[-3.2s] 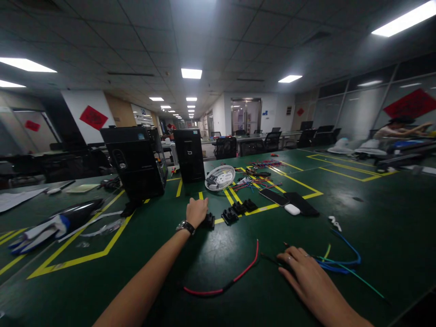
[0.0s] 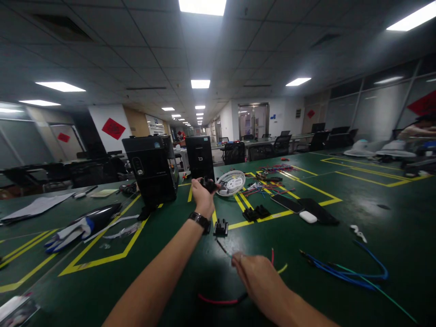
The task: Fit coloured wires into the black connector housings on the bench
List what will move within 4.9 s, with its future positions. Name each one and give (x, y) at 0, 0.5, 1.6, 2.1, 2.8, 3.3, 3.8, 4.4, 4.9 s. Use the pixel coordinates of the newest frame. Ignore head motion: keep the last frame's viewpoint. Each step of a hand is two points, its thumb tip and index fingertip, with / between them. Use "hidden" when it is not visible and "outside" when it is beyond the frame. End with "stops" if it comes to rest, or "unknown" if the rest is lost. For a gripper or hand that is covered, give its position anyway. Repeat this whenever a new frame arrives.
black connector housing: (208, 186) hidden hidden (218, 227) stops
black connector housing: (250, 214) (250, 214) (253, 209) (236, 223) (239, 229) (244, 234) (231, 231) (236, 202) hidden
green wire with yellow end: (279, 272) (255, 288) stops
thin green wire: (376, 287) (376, 287) (376, 287) (376, 287) (376, 287) (376, 287) (376, 287) (376, 287) (325, 249)
blue wire: hidden hidden hidden hidden hidden hidden (240, 239) (243, 263) (246, 286)
left hand: (199, 180)/(207, 179) (238, 206)/(241, 212) (255, 218)/(252, 205) (249, 233)/(235, 219) (244, 236)/(243, 221) (245, 241)/(250, 227) (230, 220)/(234, 216) (230, 190)/(234, 194) (254, 203)/(252, 207)
right hand: (237, 255)/(235, 263) (277, 277)/(266, 275) (309, 247)/(310, 247) (266, 228)/(267, 231) (246, 233)/(244, 234) (246, 239)/(251, 242) (243, 236)/(243, 248) (235, 265)/(235, 270) (322, 249)/(319, 248)

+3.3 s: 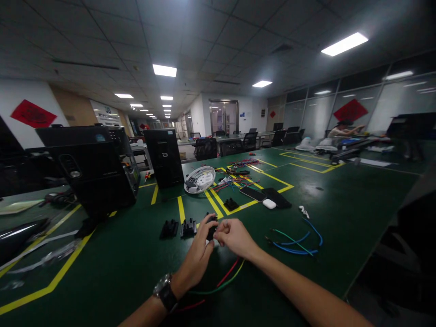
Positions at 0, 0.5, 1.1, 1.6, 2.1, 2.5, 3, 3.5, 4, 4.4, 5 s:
black connector housing: (212, 231) (198, 230) (204, 200) hidden hidden hidden hidden (206, 221) stops
black connector housing: (231, 204) (231, 204) (231, 204) (231, 204) (233, 205) (235, 201) (197, 228) (192, 237) (192, 240) (193, 240) (192, 235)
thin green wire: (294, 241) (294, 241) (294, 241) (278, 233) (289, 209) (285, 207) hidden hidden hidden hidden hidden
blue wire: hidden (206, 237) (210, 261) (214, 283) stops
left hand: (212, 238)/(218, 222) (196, 220)/(201, 214) (197, 187)/(202, 191) (223, 198)/(222, 202) (235, 202)/(227, 197) (240, 208)/(236, 197) (207, 238)/(197, 213) (202, 245)/(193, 221) (201, 246)/(197, 232) (200, 247)/(198, 229) (196, 235)/(194, 219)
right hand: (213, 235)/(218, 237) (209, 234)/(210, 246) (202, 264)/(203, 269) (279, 231)/(277, 231) (284, 193)/(281, 193) (280, 193)/(275, 194) (208, 229)/(207, 228) (202, 233)/(200, 227) (201, 241)/(194, 238) (201, 242)/(192, 240) (202, 238)/(195, 231)

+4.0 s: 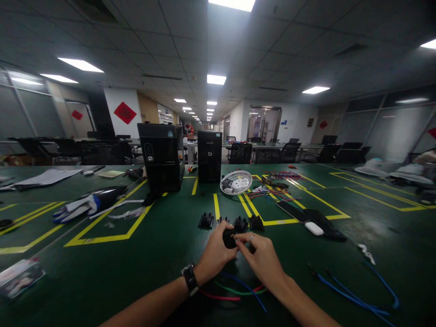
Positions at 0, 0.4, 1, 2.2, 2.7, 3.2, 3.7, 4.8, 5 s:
black connector housing: (206, 222) (206, 222) (206, 222) (206, 222) (206, 222) (226, 221) (244, 227) (228, 232) (229, 231)
black connector housing: (230, 238) (230, 239) (234, 234) (219, 209) hidden hidden hidden hidden hidden
thin green wire: hidden hidden hidden (219, 276) (234, 270) stops
left hand: (238, 247)/(235, 232) (236, 248)/(236, 230) (235, 235)/(233, 219) (207, 198)/(209, 199) (241, 218)/(240, 205) (232, 227)/(234, 215) (249, 233)/(247, 212) (240, 246)/(233, 220) (238, 246)/(231, 221)
right hand: (239, 242)/(233, 238) (239, 243)/(231, 238) (242, 240)/(235, 231) (231, 256)/(230, 256) (270, 231)/(263, 213) (277, 225)/(270, 209) (348, 275)/(337, 265) (239, 233)/(239, 235) (239, 237)/(239, 238)

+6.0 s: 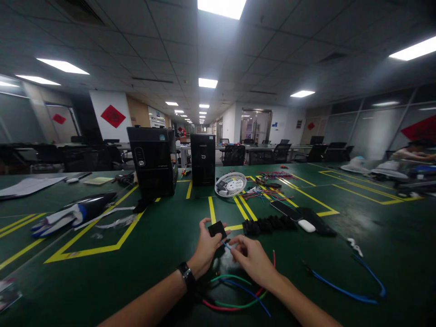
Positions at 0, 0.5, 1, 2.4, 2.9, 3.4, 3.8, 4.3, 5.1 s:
black connector housing: (217, 232) (216, 233) (216, 233) hidden (220, 222) stops
black connector housing: (251, 228) (251, 228) (251, 228) (251, 228) (244, 222) (238, 233) (240, 233) (244, 239) (222, 209)
blue wire: (228, 247) (226, 246) (226, 248) (249, 266) stops
blue wire: (341, 290) (341, 290) (341, 290) hidden (320, 276) hidden hidden hidden (248, 232)
left hand: (224, 233)/(213, 221) (213, 219)/(217, 216) (210, 220)/(214, 221) (229, 213)/(227, 213) (252, 234)/(244, 219) (249, 245)/(236, 225) (241, 246)/(236, 225) (246, 247)/(248, 237) (205, 197)/(212, 199)
right hand: (232, 249)/(228, 246) (234, 249)/(230, 252) (233, 253)/(223, 238) (299, 263)/(297, 258) (296, 249)/(295, 253) (244, 240)/(251, 250) (246, 241)/(254, 252) (246, 248)/(254, 258) (252, 243)/(250, 259)

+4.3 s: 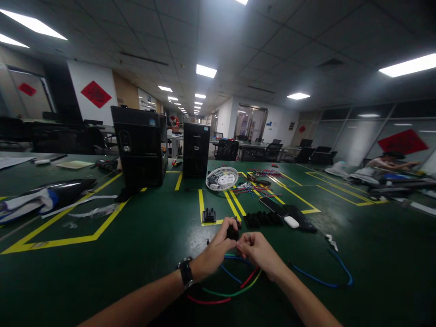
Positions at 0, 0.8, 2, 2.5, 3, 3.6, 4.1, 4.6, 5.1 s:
black connector housing: (232, 233) (214, 202) hidden hidden hidden hidden hidden hidden hidden
black connector housing: (252, 221) (252, 221) (252, 221) (240, 212) (227, 221) (231, 227) (230, 226) (228, 226) (226, 222)
blue wire: hidden (236, 226) (234, 266) stops
blue wire: (349, 282) (349, 282) (354, 281) hidden hidden (271, 235) (270, 235) (271, 239) (241, 234)
left hand: (234, 242)/(236, 232) (195, 189)/(203, 192) (251, 218)/(247, 211) (247, 212)/(238, 202) (234, 223)/(227, 211) (229, 218)/(231, 213) (229, 218)/(230, 211) (230, 221)/(228, 213) (229, 220)/(227, 214)
right hand: (234, 242)/(240, 251) (241, 237)/(237, 253) (304, 271)/(299, 271) (264, 223)/(258, 220) (244, 231)/(236, 223) (244, 236)/(236, 230) (243, 237)/(235, 231) (240, 241)/(230, 230) (240, 237)/(235, 234)

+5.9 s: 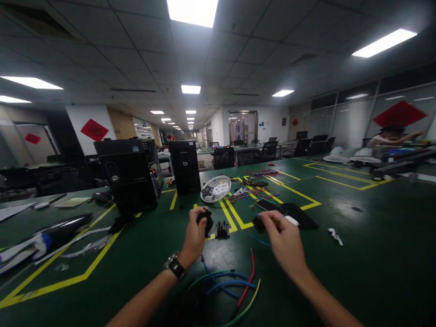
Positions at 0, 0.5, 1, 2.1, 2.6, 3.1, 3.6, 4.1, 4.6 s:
black connector housing: (205, 223) (242, 217) (237, 222) hidden hidden hidden (235, 228) stops
black connector housing: (259, 223) (259, 223) (259, 223) (259, 223) (266, 222) (242, 240) (221, 277) (213, 268) (203, 250)
red wire: (240, 303) (230, 317) outside (310, 292) (362, 284) (366, 282) stops
green wire with yellow end: (242, 313) (242, 313) hidden hidden (368, 286) stops
thin green wire: (213, 273) (213, 273) (199, 289) (296, 268) (295, 266) (293, 268) (287, 259) (259, 275) hidden
blue wire: (261, 241) (253, 249) (252, 253) (379, 274) (381, 275) (373, 274) stops
left hand: (204, 218)/(202, 213) (245, 206)/(242, 212) (237, 214)/(237, 218) (256, 230)/(255, 221) (266, 230)/(263, 219) (251, 253)/(246, 226) (227, 295)/(231, 254) (226, 287)/(221, 249) (211, 250)/(211, 238)
right hand: (256, 224)/(250, 229) (226, 274)/(225, 279) outside/(207, 291) (316, 289)/(312, 282) (305, 275)/(302, 278) (301, 269)/(296, 264) (288, 262)/(288, 265) (233, 243)/(239, 249) (223, 263)/(225, 278)

